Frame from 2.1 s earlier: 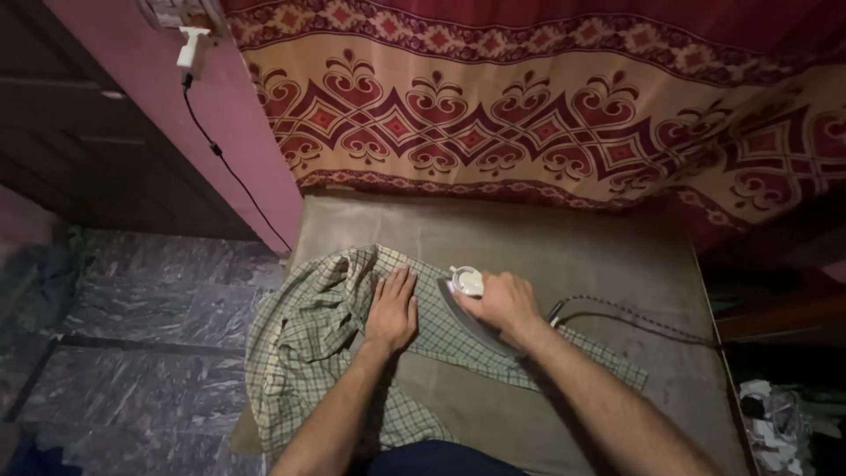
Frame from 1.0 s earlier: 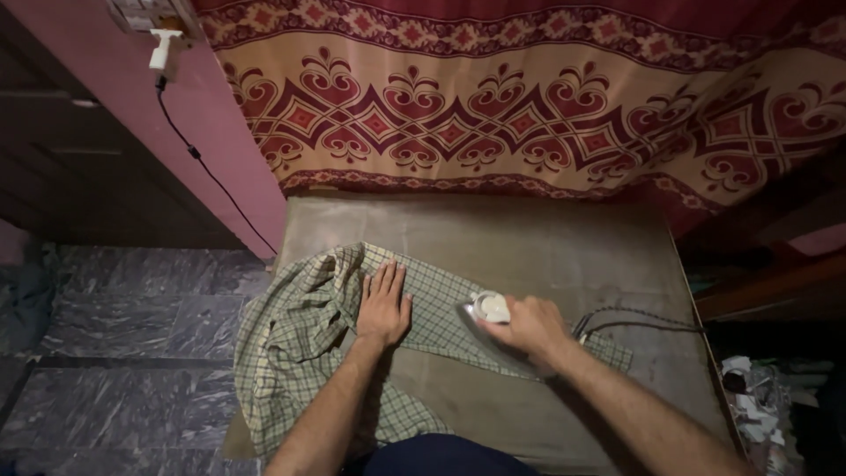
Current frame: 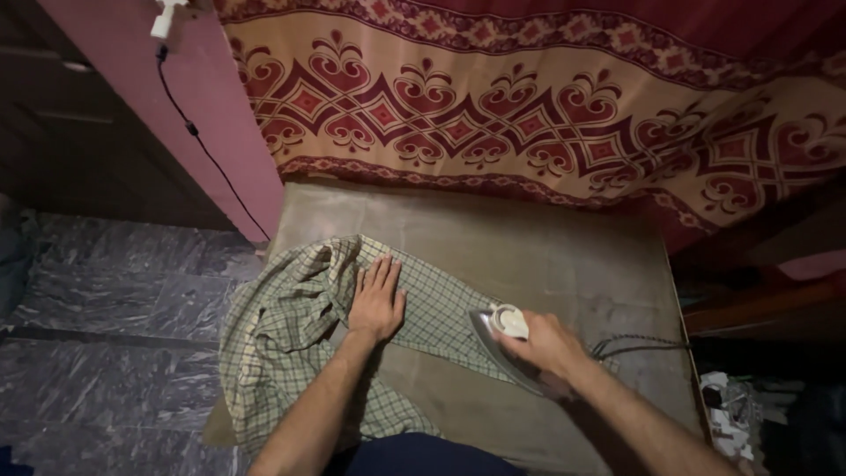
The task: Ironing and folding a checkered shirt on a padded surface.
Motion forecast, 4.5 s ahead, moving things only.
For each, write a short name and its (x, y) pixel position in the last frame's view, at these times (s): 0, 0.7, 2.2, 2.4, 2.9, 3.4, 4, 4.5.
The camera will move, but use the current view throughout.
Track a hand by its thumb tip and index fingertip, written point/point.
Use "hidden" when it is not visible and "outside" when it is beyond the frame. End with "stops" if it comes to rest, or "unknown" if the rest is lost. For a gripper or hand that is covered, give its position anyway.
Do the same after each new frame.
white electric iron: (521, 350) (546, 394) (591, 376) (597, 377) (605, 387) (595, 310) (562, 272) (571, 277)
right hand: (498, 336)/(512, 320) (519, 388)/(541, 369) (571, 348)/(601, 350) (577, 339)/(605, 340) (593, 341)/(617, 361) (578, 277)/(600, 283) (546, 265)/(563, 250) (584, 354)/(581, 327)

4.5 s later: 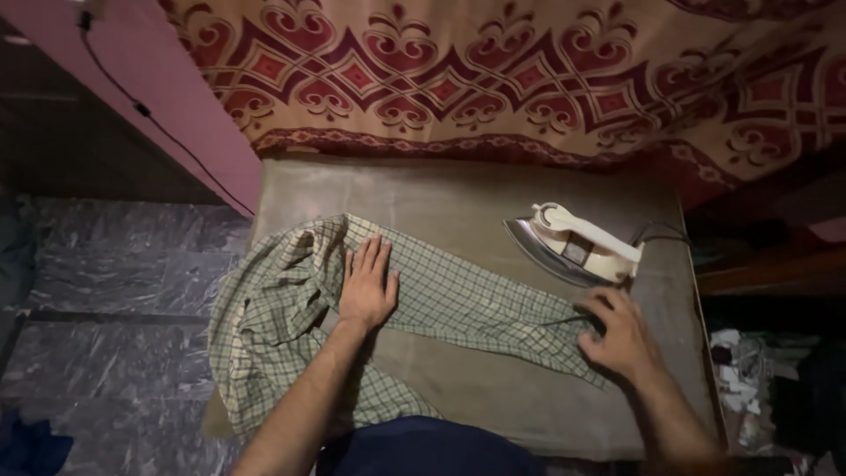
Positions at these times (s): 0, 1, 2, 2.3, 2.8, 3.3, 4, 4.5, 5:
white electric iron: (572, 249) (572, 249) (586, 288) (619, 323) (601, 320) (546, 296) (492, 346) (509, 312) (509, 295)
right hand: (586, 331)/(583, 303) (560, 344)/(591, 316) (559, 278)/(591, 271) (583, 310)/(610, 293) (563, 311)/(591, 295) (510, 282)/(544, 272) (457, 348)/(484, 333) (472, 301)/(505, 290) (476, 282)/(509, 275)

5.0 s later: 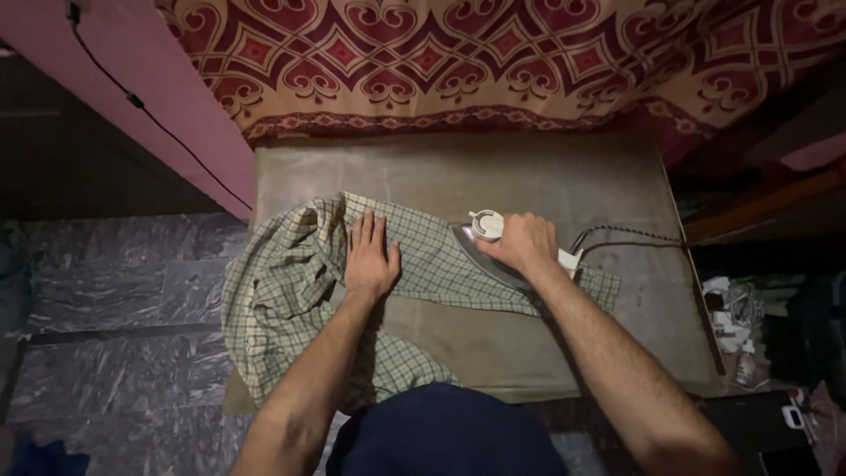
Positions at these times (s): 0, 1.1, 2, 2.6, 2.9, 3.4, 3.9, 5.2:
white electric iron: (508, 251) (508, 281) (496, 242) (495, 238) (493, 263) (501, 303) (494, 287) (499, 209)
left hand: (395, 244)/(379, 215) (392, 244)/(380, 218) (390, 245)/(378, 218) (389, 243)/(378, 218) (391, 244)/(380, 218) (386, 245)/(382, 218) (386, 246)/(380, 217) (419, 288)/(399, 264)
right hand: (475, 241)/(506, 232) (472, 271)/(504, 259) (460, 228)/(487, 219) (462, 229)/(487, 216) (460, 256)/(485, 243) (464, 297)/(494, 284) (460, 274)/(488, 266) (475, 198)/(491, 190)

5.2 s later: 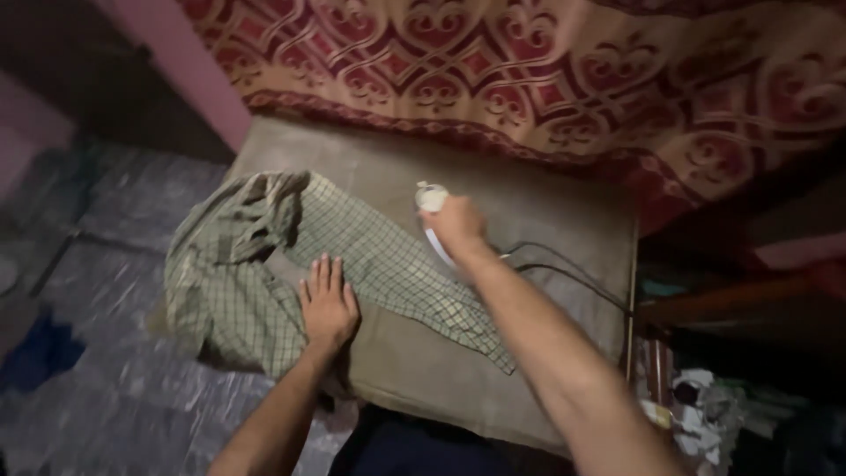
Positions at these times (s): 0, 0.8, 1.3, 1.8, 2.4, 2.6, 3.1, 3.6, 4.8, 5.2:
white electric iron: (447, 233) (552, 215) (578, 220) (617, 270) (613, 283) stops
green checkered shirt: (286, 262) (286, 262) (286, 262) (286, 262) (286, 262) (286, 262) (286, 262) (280, 255) (290, 266) (302, 251)
left hand: (347, 287)/(335, 259) (350, 287)/(337, 260) (349, 287)/(337, 260) (350, 286)/(339, 259) (351, 287)/(341, 259) (354, 299)/(343, 266) (324, 292)/(333, 268) (273, 230)/(274, 214) (287, 174)/(284, 178) (325, 178)/(324, 177)
right hand: (420, 216)/(442, 213) (528, 183)/(555, 192) (575, 193)/(599, 211) (624, 280)/(635, 283) (593, 311)/(625, 328) (540, 325)/(571, 324) (505, 312)/(534, 293) (488, 337)/(489, 300) (519, 317)/(527, 326) (541, 306)/(556, 311)

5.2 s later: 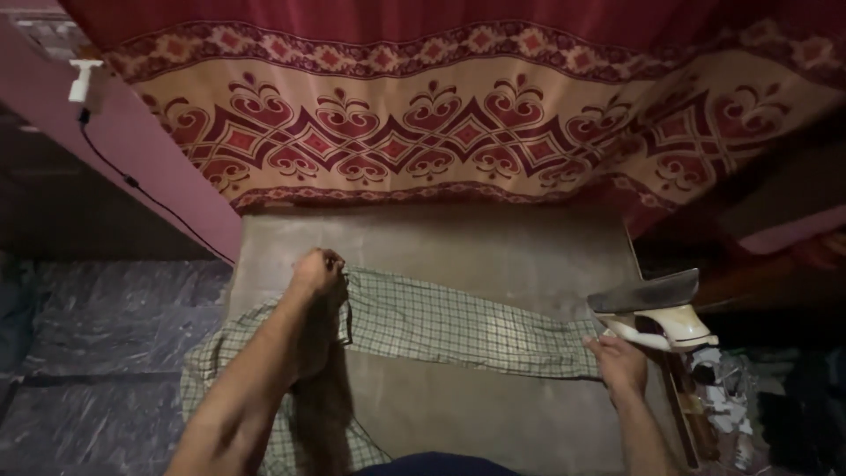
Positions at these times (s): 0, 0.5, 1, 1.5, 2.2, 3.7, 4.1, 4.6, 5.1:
white electric iron: (650, 312) (650, 312) (650, 312) (650, 312) (650, 312) (610, 354) (596, 380) (570, 370) (549, 382)
left hand: (341, 264)/(339, 263) (373, 324)/(366, 294) (324, 327)/(319, 288) (393, 315)/(372, 289) (387, 352)/(370, 321) (387, 362)/(373, 335) (378, 361)/(369, 335) stops
right hand: (587, 342)/(599, 342) (523, 346)/(551, 321) (521, 348)/(550, 319) (522, 350)/(553, 322) (635, 333)/(684, 334) (591, 323)/(621, 331) (575, 351)/(600, 362) (551, 340)/(578, 349) (531, 354)/(555, 359)

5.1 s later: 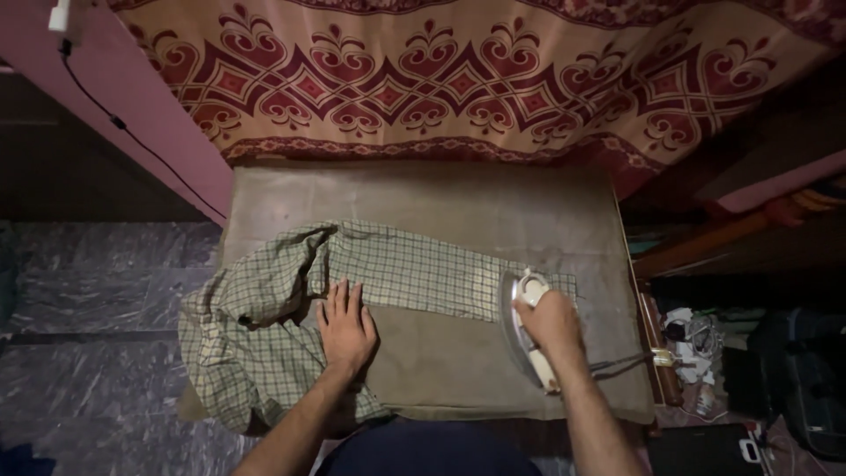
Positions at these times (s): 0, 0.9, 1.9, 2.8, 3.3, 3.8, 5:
white electric iron: (531, 328) (518, 305) (485, 283) (471, 302) (460, 276) (451, 315) (419, 261)
left hand: (365, 311)/(356, 284) (365, 313)/(356, 286) (363, 315)/(352, 287) (368, 315)/(359, 290) (367, 316)/(355, 289) (355, 308)/(338, 293) (354, 307)/(337, 292)
right hand: (514, 302)/(537, 307) (498, 279)/(521, 282) (463, 263)/(485, 261) (448, 287)/(473, 285) (438, 258)/(462, 254) (421, 307)/(446, 301) (394, 249)/(415, 243)

